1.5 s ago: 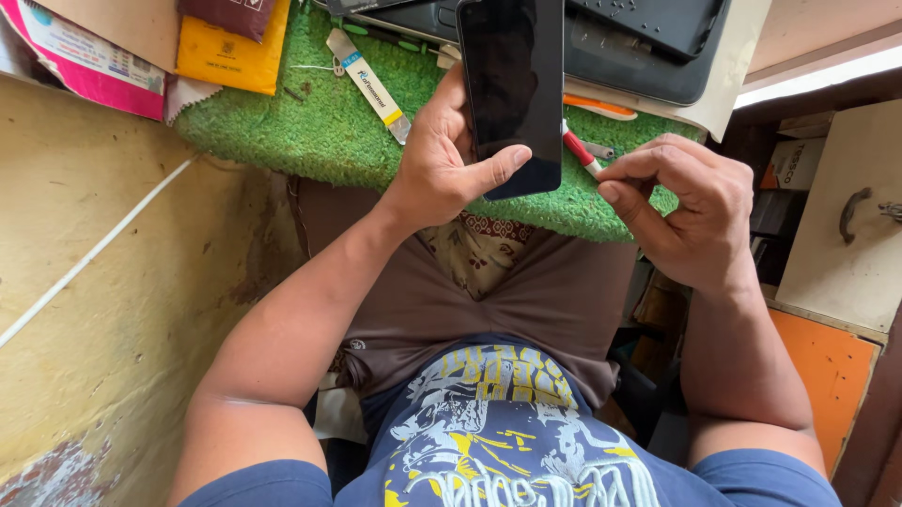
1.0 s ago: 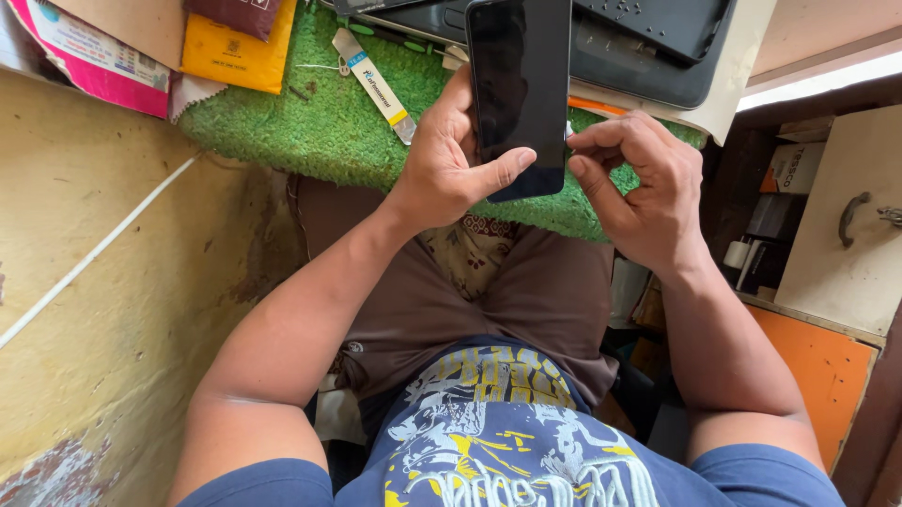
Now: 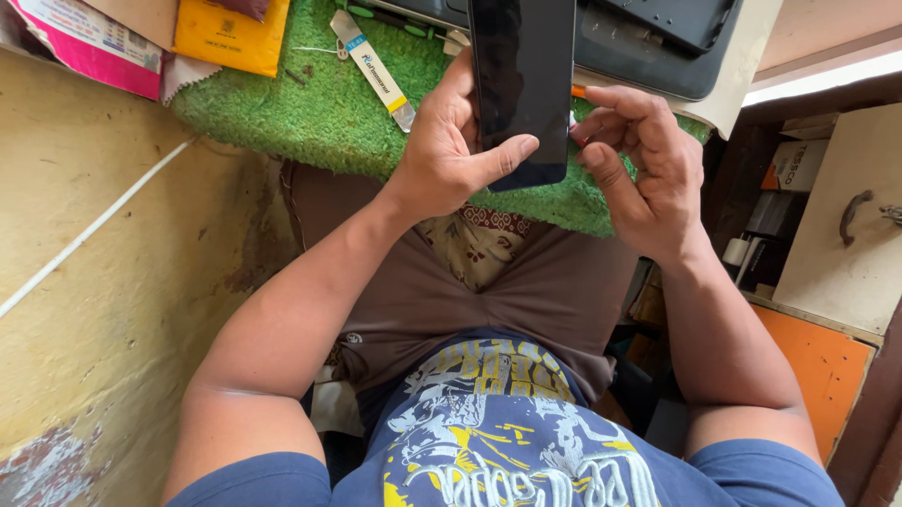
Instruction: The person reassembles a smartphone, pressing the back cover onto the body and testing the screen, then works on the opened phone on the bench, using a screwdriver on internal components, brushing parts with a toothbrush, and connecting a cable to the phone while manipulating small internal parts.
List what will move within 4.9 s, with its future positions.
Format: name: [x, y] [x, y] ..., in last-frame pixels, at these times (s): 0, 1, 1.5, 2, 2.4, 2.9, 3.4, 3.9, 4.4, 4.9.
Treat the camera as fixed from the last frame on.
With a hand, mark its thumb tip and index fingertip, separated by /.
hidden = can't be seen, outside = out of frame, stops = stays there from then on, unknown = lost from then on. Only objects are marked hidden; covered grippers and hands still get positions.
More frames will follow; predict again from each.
dark blue smartphone: [523, 77] [486, 87] [489, 118] [484, 122] [483, 128] [482, 124] [473, 107] [467, 98] [462, 82] [469, 45]
left hand: [532, 147]/[521, 55] [500, 155]/[485, 62] [502, 183]/[482, 89] [499, 185]/[476, 87] [497, 188]/[469, 90] [495, 180]/[462, 84] [488, 167]/[457, 64] [484, 158]/[451, 56] [478, 144]/[448, 44] [486, 105]/[462, 5]
right hand: [584, 145]/[594, 92] [558, 152]/[560, 121] [524, 202]/[549, 119] [514, 203]/[538, 122] [512, 202]/[534, 131] [509, 197]/[533, 124] [505, 185]/[527, 109] [501, 176]/[520, 99] [497, 163]/[512, 80] [525, 128]/[541, 76]

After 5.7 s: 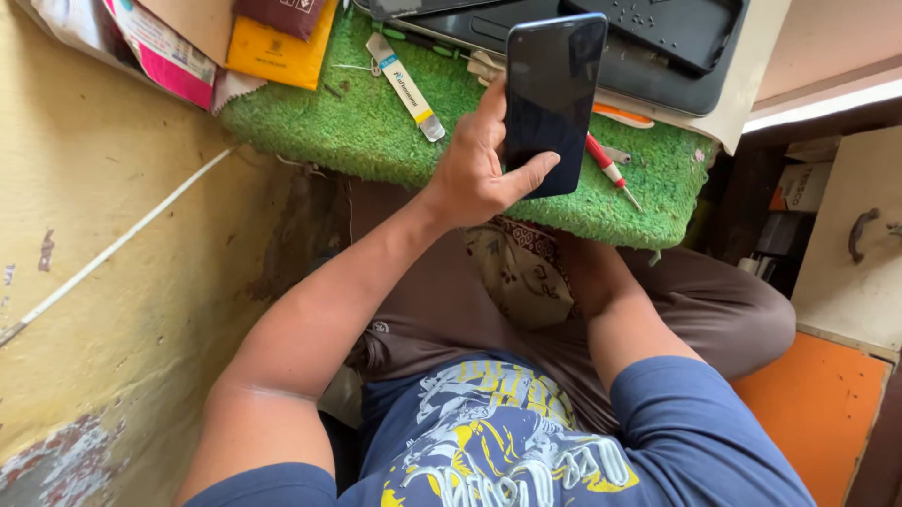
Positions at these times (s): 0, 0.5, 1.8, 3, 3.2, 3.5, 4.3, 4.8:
dark blue smartphone: [550, 106] [574, 80] [552, 117] [544, 180] [538, 181] [538, 185] [530, 189] [552, 198]
charging cable with white plug: hidden hidden [584, 211] [575, 259] [570, 257] [555, 271] [533, 272] [544, 277]
left hand: [567, 154]/[563, 47] [591, 135]/[589, 40] [573, 165]/[542, 84] [572, 236]/[530, 147] [563, 234]/[523, 149] [544, 230]/[527, 155] [533, 227]/[519, 158] [548, 235]/[537, 164]
right hand: [556, 62]/[526, 18] [512, 176]/[499, 140] [579, 221]/[574, 217] [566, 268]/[568, 275] [560, 273]/[568, 269] [587, 248]/[580, 223] [558, 252]/[563, 226] [565, 250]/[578, 199]

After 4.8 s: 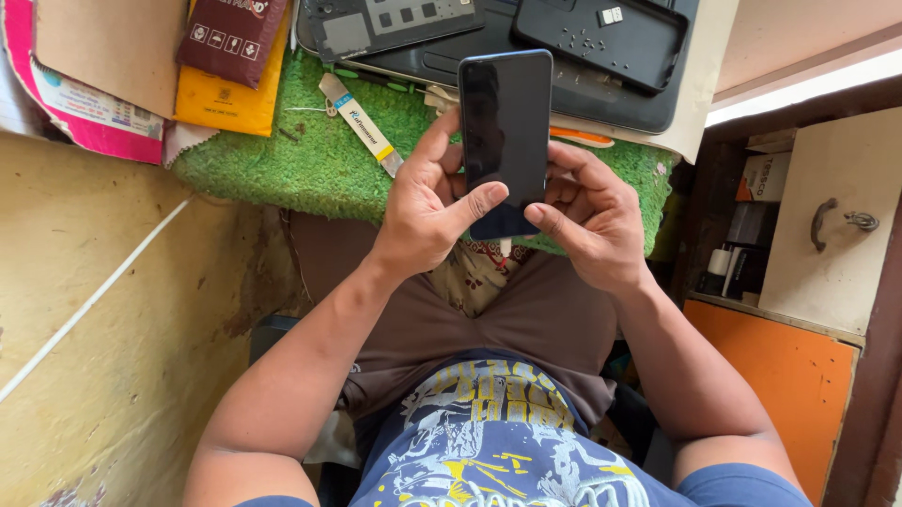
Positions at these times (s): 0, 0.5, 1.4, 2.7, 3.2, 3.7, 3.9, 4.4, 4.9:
dark blue smartphone: [505, 144] [507, 159] [513, 171] [509, 177] [511, 178] [511, 180] [510, 179] [502, 183] [490, 189]
charging cable with white plug: [506, 246] [507, 260] [511, 271] [493, 268] [496, 270] [495, 272] [495, 271] [489, 275] [480, 282]
left hand: [502, 191]/[481, 101] [476, 184]/[454, 100] [488, 201]/[457, 116] [483, 195]/[467, 111] [484, 199]/[469, 113] [483, 204]/[468, 120] [483, 197]/[467, 114] [474, 201]/[455, 115] [458, 213]/[442, 122]
right hand: [529, 210]/[539, 143] [534, 227]/[560, 154] [540, 236]/[561, 169] [525, 239]/[549, 180] [529, 240]/[552, 182] [529, 242]/[550, 185] [527, 240]/[549, 183] [518, 247]/[559, 173] [510, 250]/[548, 174]

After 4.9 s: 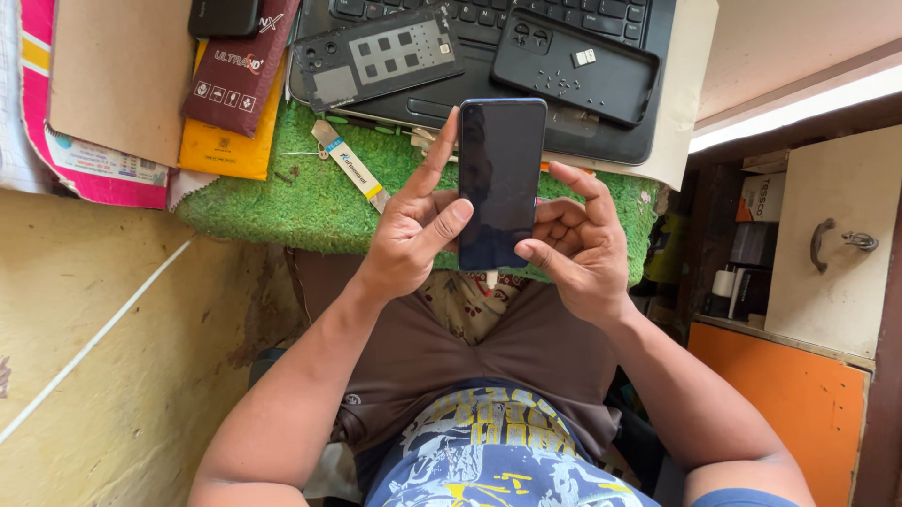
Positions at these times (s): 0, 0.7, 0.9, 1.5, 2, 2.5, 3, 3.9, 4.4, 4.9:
dark blue smartphone: [499, 184] [499, 187] [497, 184] [499, 182] [499, 181] [498, 172] [440, 198] [430, 159] [424, 172] [419, 167]
red precision screwdriver with white cap: [551, 193] [551, 193] [551, 193] [551, 193] [551, 193] [551, 193] [551, 193] [581, 127] [563, 144] [574, 115]
charging cable with white plug: [492, 280] [490, 283] [492, 282] [492, 278] [492, 277] [491, 266] [424, 301] [327, 204] hidden hidden
small silver metal bracket: hidden hidden hidden hidden hidden hidden [544, 170] [544, 170] [533, 148] [521, 124]
left hand: [467, 208]/[448, 118] [476, 230]/[446, 120] [479, 241]/[445, 117] [481, 238]/[445, 114] [480, 236]/[444, 113] [479, 220]/[456, 119] [406, 176]/[499, 166] [440, 167]/[456, 120] [437, 186]/[481, 128] [424, 174]/[446, 115]
right hand: [522, 248]/[558, 168] [521, 251]/[550, 171] [523, 247]/[553, 171] [525, 244]/[551, 174] [525, 243]/[548, 175] [524, 239]/[546, 167] [586, 185]/[606, 159] [580, 132]/[587, 124] [560, 148]/[554, 133] [559, 127]/[556, 88]

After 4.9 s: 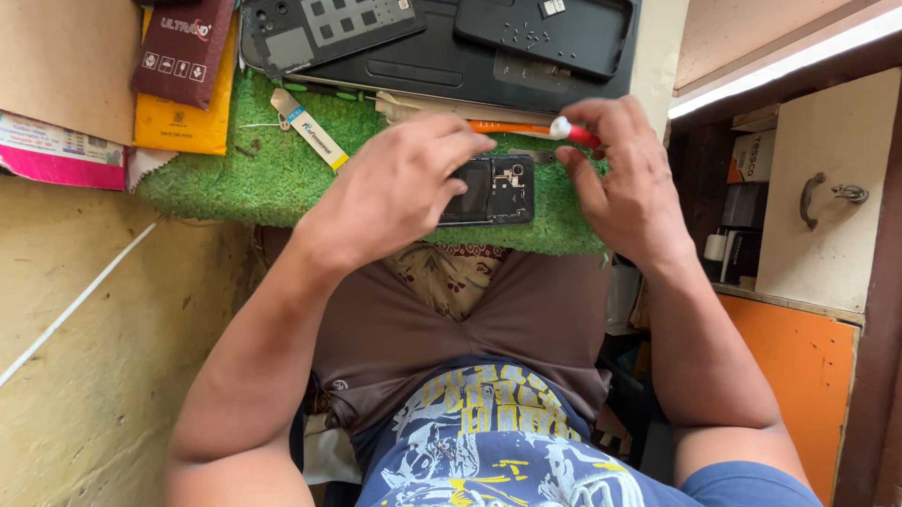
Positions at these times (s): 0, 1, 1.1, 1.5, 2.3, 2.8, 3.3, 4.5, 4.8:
dark blue smartphone: [458, 190] [480, 186] [483, 186] [481, 185] [476, 188] [513, 195] [538, 188] [562, 186] [566, 184]
red precision screwdriver with white cap: [584, 137] [663, 40] [635, 34] [584, 37] [583, 145] [511, 121] [506, 131] [547, 152] [540, 168]
left hand: [462, 195]/[480, 147] [435, 231]/[440, 146] [440, 231]/[445, 145] [438, 233]/[442, 144] [407, 237]/[395, 143] [431, 231]/[484, 188] [460, 230]/[465, 167] [497, 227]/[496, 164] [500, 225]/[499, 162]
right hand: [574, 152]/[572, 120] [632, 60]/[634, 57] [615, 46]/[623, 41] [599, 35]/[600, 33] [563, 155]/[577, 151] [498, 136]/[506, 123] [496, 144]/[511, 131] [540, 159]/[527, 142] [537, 173]/[524, 144]

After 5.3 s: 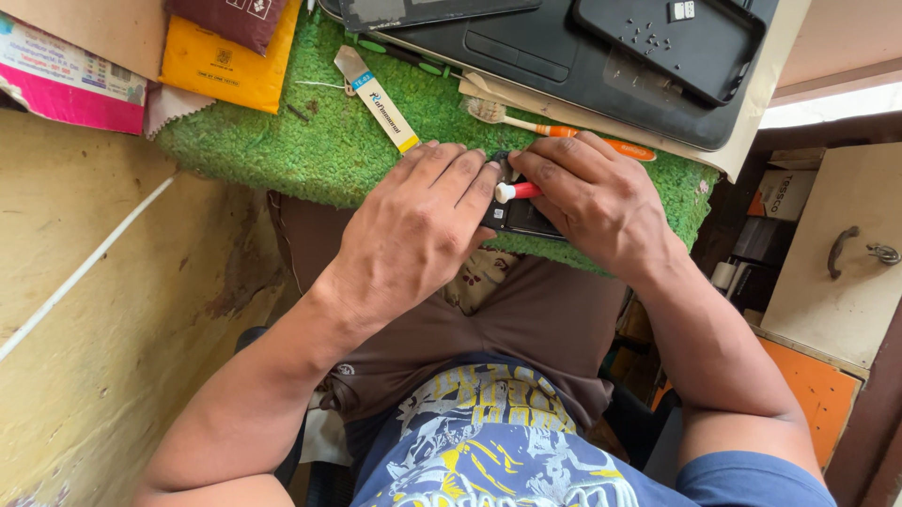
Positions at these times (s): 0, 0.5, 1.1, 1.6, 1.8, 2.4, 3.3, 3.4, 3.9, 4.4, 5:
dark blue smartphone: [557, 201] [568, 202] [572, 204] [573, 202] [574, 201] [574, 192] [569, 185] [568, 184] [585, 184] [587, 172] [586, 163]
red precision screwdriver with white cap: [526, 190] [650, 87] [592, 119] [599, 114] [589, 123] [558, 116] [557, 113] [578, 107] [570, 112] [559, 105] [550, 107]
left hand: [483, 234]/[492, 163] [487, 240]/[509, 164] [495, 233]/[514, 162] [493, 229]/[516, 157] [494, 229]/[515, 158] [497, 233]/[512, 156] [501, 231]/[507, 100] [498, 233]/[507, 101] [528, 245]/[525, 122] [530, 232]/[514, 101] [531, 225]/[517, 103]
right hand: [526, 196]/[513, 157] [652, 101]/outside [579, 135]/[626, 65] [584, 128]/[631, 62] [560, 138]/[608, 72] [543, 121]/[556, 74] [522, 130]/[548, 81] [525, 117]/[558, 65] [545, 122]/[565, 69] [533, 127]/[555, 75] [531, 115]/[554, 74]

